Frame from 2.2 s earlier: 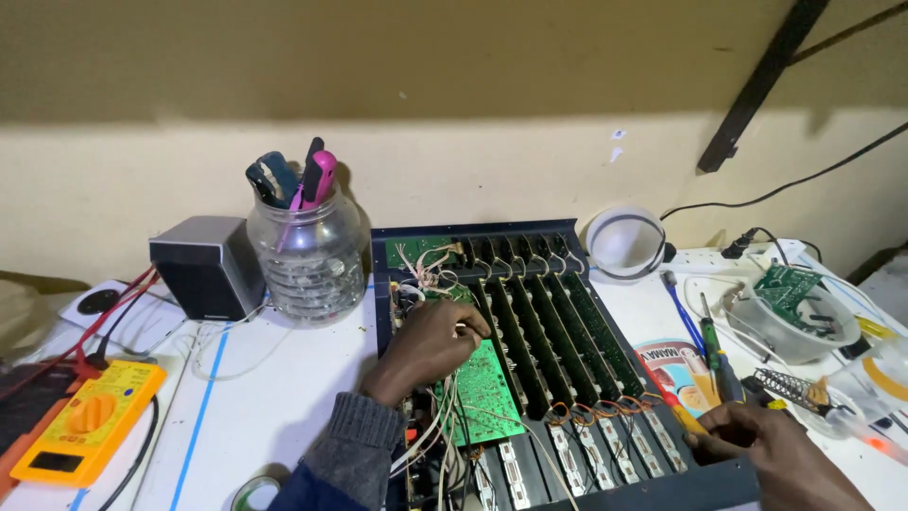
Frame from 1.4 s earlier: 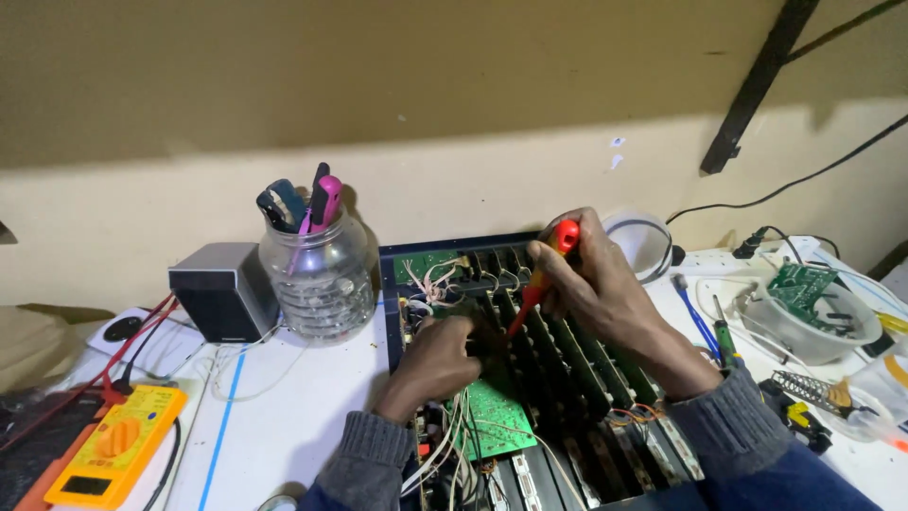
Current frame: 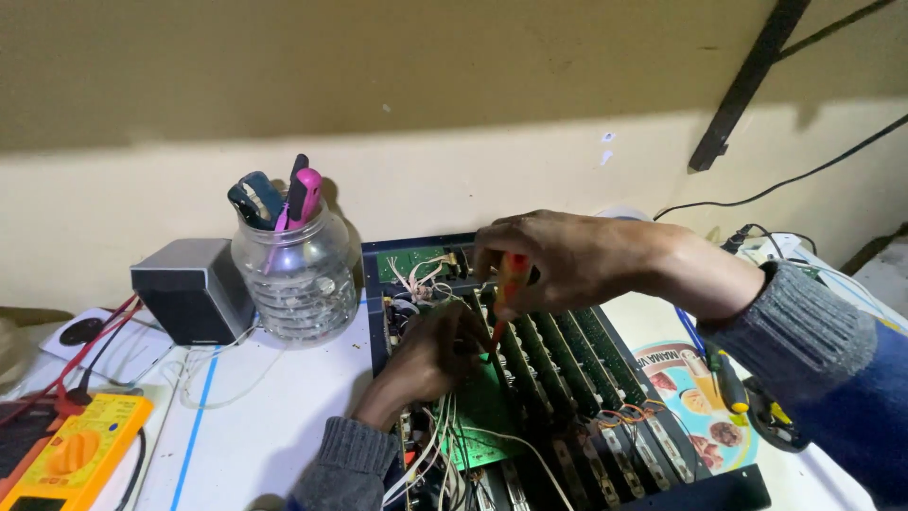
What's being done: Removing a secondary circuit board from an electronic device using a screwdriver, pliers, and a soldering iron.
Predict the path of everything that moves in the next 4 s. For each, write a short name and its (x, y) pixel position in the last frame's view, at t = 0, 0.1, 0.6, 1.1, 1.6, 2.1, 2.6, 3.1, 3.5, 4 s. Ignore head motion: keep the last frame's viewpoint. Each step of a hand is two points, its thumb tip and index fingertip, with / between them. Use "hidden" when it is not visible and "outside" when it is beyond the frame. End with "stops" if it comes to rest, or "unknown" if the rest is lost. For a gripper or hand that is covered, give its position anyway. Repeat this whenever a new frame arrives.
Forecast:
red and yellow screwdriver: (505, 305) (510, 309) (514, 310) (507, 303) (514, 306) (508, 310) (501, 310) (493, 311) (497, 319) (520, 319)
left hand: (480, 370)/(486, 344) (482, 370)/(487, 342) (475, 369)/(474, 353) (491, 355)/(476, 360) (471, 370)/(470, 361) (472, 355)/(469, 354) (474, 350)/(468, 358) (462, 368)/(457, 366) (473, 351)/(470, 360) (457, 352)/(464, 363)
right hand: (505, 308)/(494, 293) (510, 278)/(508, 288) (510, 285)/(508, 283) (499, 278)/(500, 279) (521, 285)/(511, 288) (504, 283)/(506, 288) (511, 279)/(498, 287) (516, 294)/(481, 297) (522, 300)/(478, 308) (537, 321)/(522, 315)

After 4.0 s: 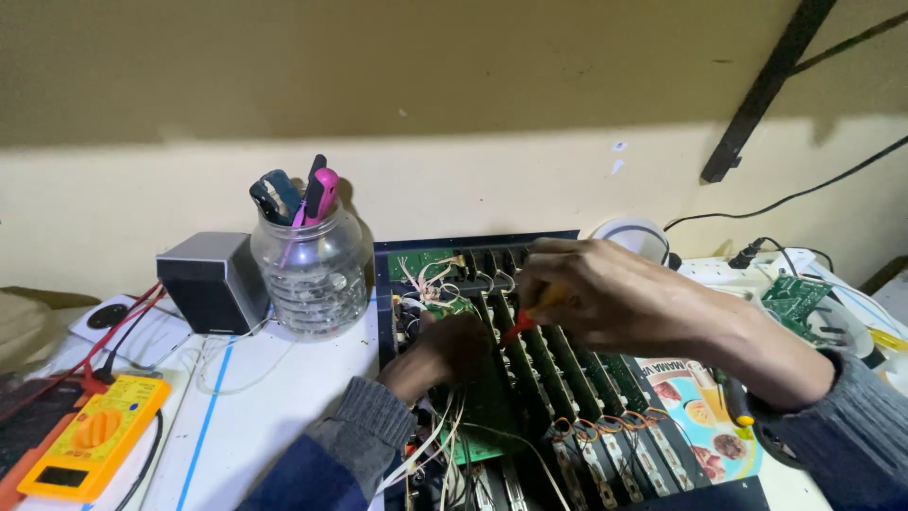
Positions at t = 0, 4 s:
red and yellow screwdriver: (528, 318) (684, 378)
left hand: (466, 351)/(472, 362) (384, 492)/(375, 442)
right hand: (544, 320)/(530, 314) (522, 350)/(508, 337)

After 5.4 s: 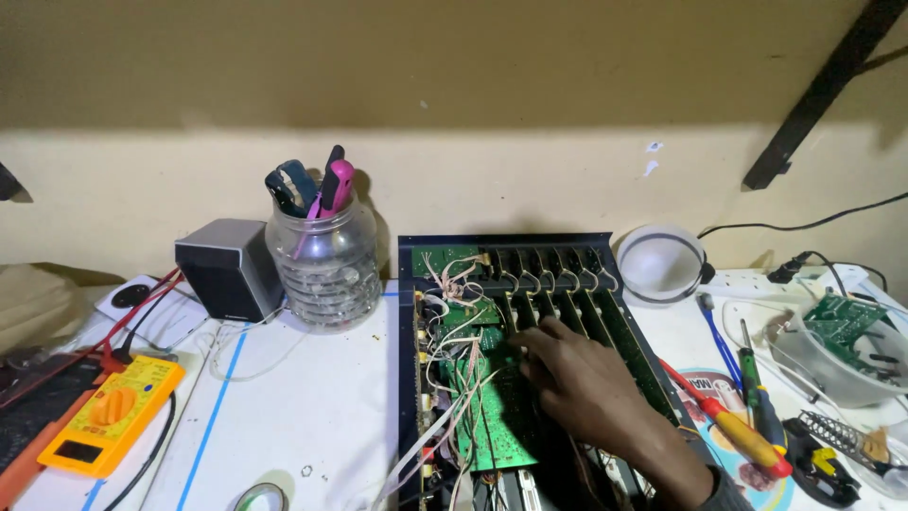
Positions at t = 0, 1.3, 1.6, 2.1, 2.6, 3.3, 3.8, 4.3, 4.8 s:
green-handled pliers: hidden hidden (590, 405) (497, 288) (511, 298) (509, 305) (505, 319) (507, 325) (511, 326)
right hand: (530, 368)/(509, 340) outside/(856, 495) (636, 312)/(601, 290) (509, 221)/(485, 256) (516, 224)/(486, 245) (508, 237)/(485, 256) (504, 253)/(484, 272) (501, 260)/(490, 277) (497, 250)/(492, 267)

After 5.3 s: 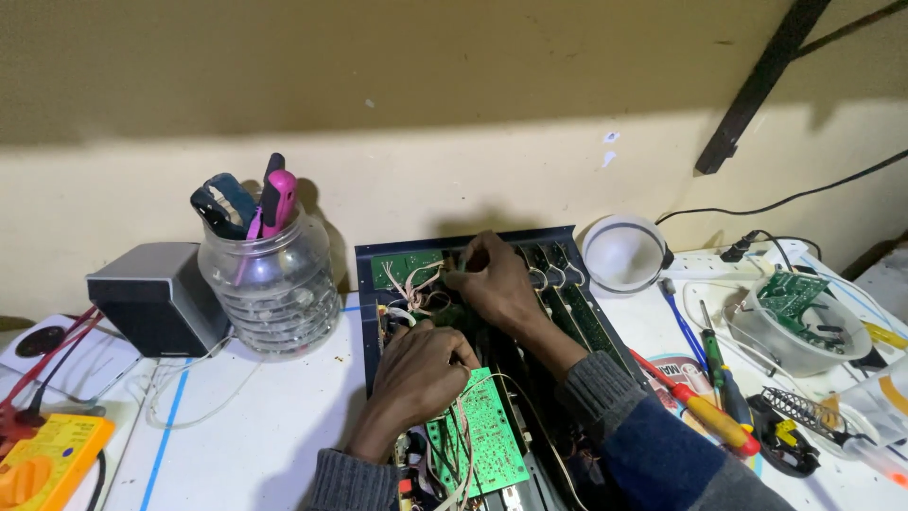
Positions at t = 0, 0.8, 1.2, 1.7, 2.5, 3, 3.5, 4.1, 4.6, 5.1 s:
red and yellow screwdriver: (682, 395) (682, 395) (682, 395) (682, 395) (680, 399) (695, 369) (582, 339) (547, 344) (527, 338) (502, 320)
left hand: (454, 379)/(475, 380) (464, 367)/(479, 363) (465, 344)/(454, 330) (461, 309)/(434, 251) (495, 278)/(490, 262) (488, 274)/(481, 266) (485, 270)/(479, 264) (484, 269)/(479, 266) (490, 266)/(477, 262) (489, 275)/(490, 277)
right hand: (452, 279)/(466, 266) (436, 287)/(449, 277) (425, 282)/(440, 273) (426, 266)/(440, 256) (704, 411)/(702, 394) (739, 390)/(737, 362) (622, 317)/(633, 307) (566, 316)/(586, 312) (529, 327)/(543, 307) (506, 279)/(503, 286)

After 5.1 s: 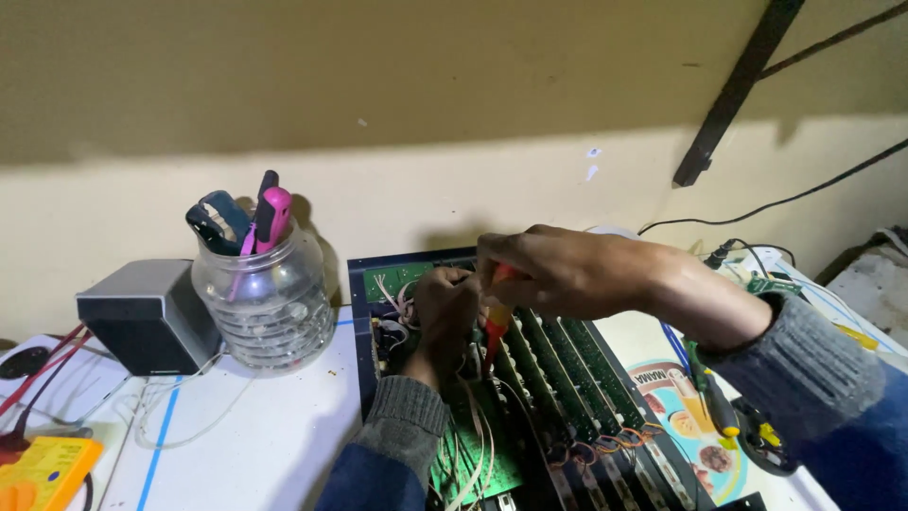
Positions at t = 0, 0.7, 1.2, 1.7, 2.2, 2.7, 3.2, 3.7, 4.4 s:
red and yellow screwdriver: (495, 326) (494, 346) (491, 333) (509, 312) (518, 326) (508, 330) (508, 341) stops
right hand: (498, 288)/(495, 294) (511, 328)/(490, 345) (512, 327)/(478, 318) (507, 297)/(507, 277) (526, 313)/(499, 306) (504, 316)/(493, 291) (480, 360)/(468, 319) (488, 358)/(482, 344) (484, 371)/(480, 354)

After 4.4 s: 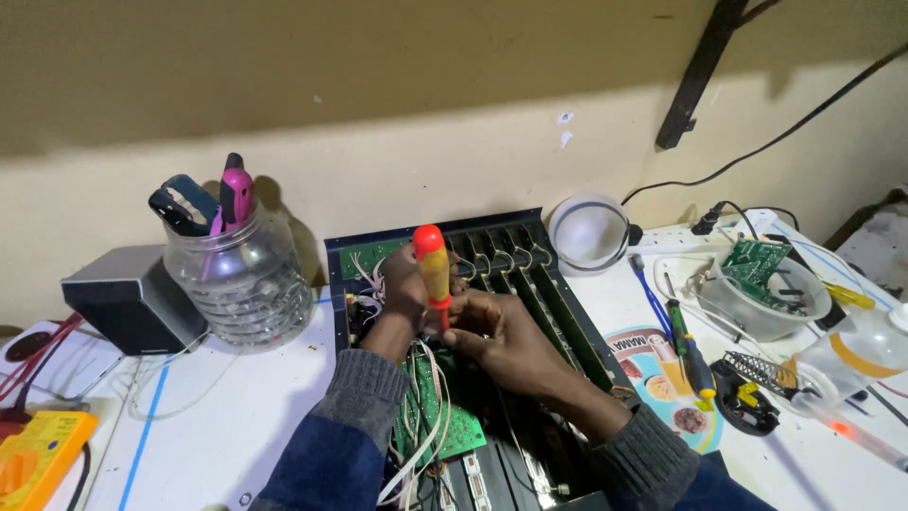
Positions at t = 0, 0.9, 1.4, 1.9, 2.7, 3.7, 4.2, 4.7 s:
red and yellow screwdriver: (440, 299) (491, 265) (418, 322) (533, 285) (650, 390) stops
green-handled pliers: hidden (437, 310) (432, 303) (388, 272) hidden (252, 460) stops
green rectangular circuit board with white wires: (440, 407) (440, 407) (440, 407) (440, 407) (440, 407) (434, 409) (412, 386) (415, 400)
round translucent plastic container with black band: (587, 234) (587, 234) (587, 234) (587, 234) (587, 234) (632, 274) stops
left hand: (457, 253)/(459, 263) (436, 251)/(434, 247) (453, 260)/(443, 256) (371, 216)/(357, 206) (326, 397)/(329, 399) (467, 488)/(453, 337) (449, 459)/(412, 313) (423, 480)/(424, 342)
right hand: (432, 336)/(428, 320) (473, 328)/(482, 312) (468, 360)/(466, 355) (538, 325)/(554, 329) (661, 357)/(649, 360) (652, 315)/(640, 281) (481, 385)/(461, 375) (448, 409)/(458, 441)

